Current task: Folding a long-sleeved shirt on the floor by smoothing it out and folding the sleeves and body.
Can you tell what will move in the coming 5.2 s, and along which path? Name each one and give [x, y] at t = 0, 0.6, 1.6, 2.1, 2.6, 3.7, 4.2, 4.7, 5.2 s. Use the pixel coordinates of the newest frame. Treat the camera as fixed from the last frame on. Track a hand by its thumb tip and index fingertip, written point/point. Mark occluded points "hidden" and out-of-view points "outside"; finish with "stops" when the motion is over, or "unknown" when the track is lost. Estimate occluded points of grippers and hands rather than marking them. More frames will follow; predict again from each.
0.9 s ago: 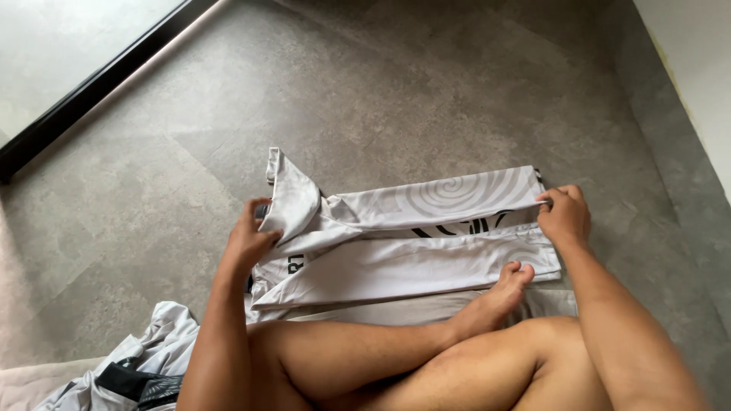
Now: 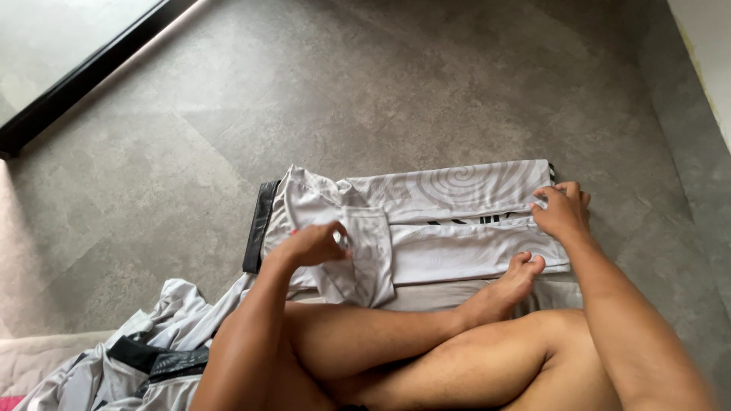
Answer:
left hand: [346, 257]/[345, 239] [375, 248]/[375, 241] [290, 186]/[283, 164] [282, 205]/[293, 181] [287, 209]/[286, 193] [291, 197]/[292, 187] [289, 194]/[285, 178] [288, 190]/[290, 177] [293, 187]/[290, 171]
right hand: [534, 207]/[538, 197] [516, 208]/[525, 190] [543, 187]/[554, 168] [545, 196]/[533, 173] [551, 192]/[541, 180] [540, 179]/[535, 171] [543, 165]/[536, 164] [534, 175]/[536, 168] [536, 172]/[537, 164]

